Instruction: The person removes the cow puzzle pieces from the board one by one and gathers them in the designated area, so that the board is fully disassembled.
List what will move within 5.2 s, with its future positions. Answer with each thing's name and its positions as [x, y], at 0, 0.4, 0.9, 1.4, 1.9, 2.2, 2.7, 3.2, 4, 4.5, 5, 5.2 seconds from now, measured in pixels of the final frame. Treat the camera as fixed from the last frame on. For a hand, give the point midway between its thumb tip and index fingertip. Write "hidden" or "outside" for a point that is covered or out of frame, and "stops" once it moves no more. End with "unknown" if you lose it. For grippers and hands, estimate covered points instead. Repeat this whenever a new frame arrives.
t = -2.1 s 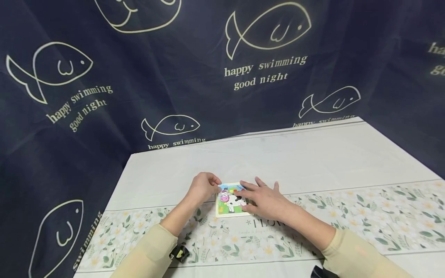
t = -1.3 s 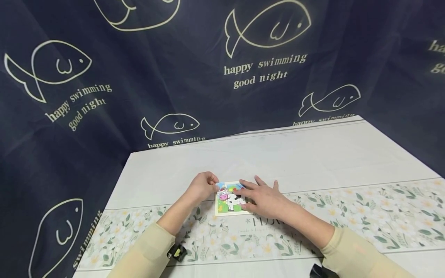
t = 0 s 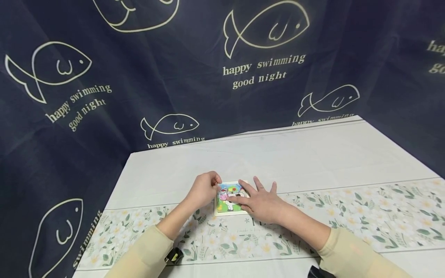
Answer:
blue corner puzzle piece with red roof: [222, 188] [223, 188] [220, 186] [198, 189] [178, 197] [172, 198] [170, 198] stops
left hand: [224, 187] [222, 189] [219, 185] [198, 187] [178, 196] [172, 198] [171, 198] [172, 198] [197, 191] [217, 189] [225, 188] [228, 188]

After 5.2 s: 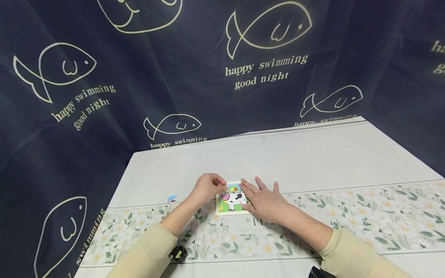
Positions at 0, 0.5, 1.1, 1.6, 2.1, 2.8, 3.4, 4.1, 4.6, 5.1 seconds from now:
sky and sunflower puzzle piece: [233, 188] [233, 188] [234, 188] [233, 186] [233, 186] [220, 187] [201, 193] [191, 197] stops
left hand: [230, 188] [232, 190] [232, 191] [232, 190] [230, 188] [217, 185] [199, 193] [188, 198] [187, 190] [202, 189]

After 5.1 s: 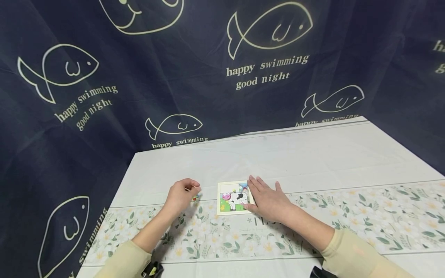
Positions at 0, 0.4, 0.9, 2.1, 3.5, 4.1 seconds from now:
blue windmill puzzle piece: [243, 187] [243, 187] [243, 187] [243, 186] [242, 186] [222, 189]
left hand: [203, 189] [224, 188] [239, 190] [242, 189] [242, 186] [222, 190]

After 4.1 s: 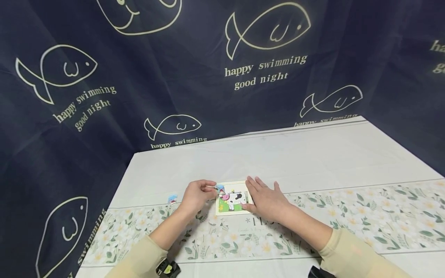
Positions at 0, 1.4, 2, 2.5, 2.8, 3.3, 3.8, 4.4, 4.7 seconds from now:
blue windmill puzzle piece: [220, 189] [207, 196] stops
pink cow face puzzle piece: [225, 198] [225, 198] [225, 198] [225, 198] [225, 198] [225, 196] [224, 196] [222, 194] [216, 197]
left hand: [220, 190] [207, 195] [216, 194] [227, 197] [227, 198] [227, 197] [226, 195] [222, 193] [217, 193]

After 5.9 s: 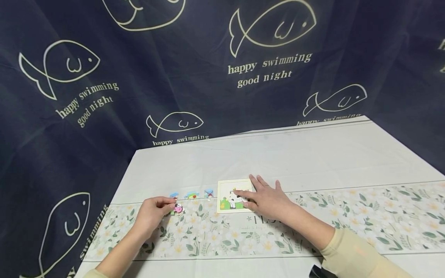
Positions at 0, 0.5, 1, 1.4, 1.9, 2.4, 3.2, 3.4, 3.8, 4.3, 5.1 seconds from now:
black and white cow body puzzle piece: [234, 195] [234, 195] [234, 195] [234, 195] [234, 195] [234, 195] [234, 195] [234, 195] [236, 193] [236, 192] [217, 197]
left hand: [178, 205] [173, 208] [172, 207] [174, 201] [190, 195] [216, 189] [240, 194] [240, 194] [240, 194] [237, 189] [218, 191]

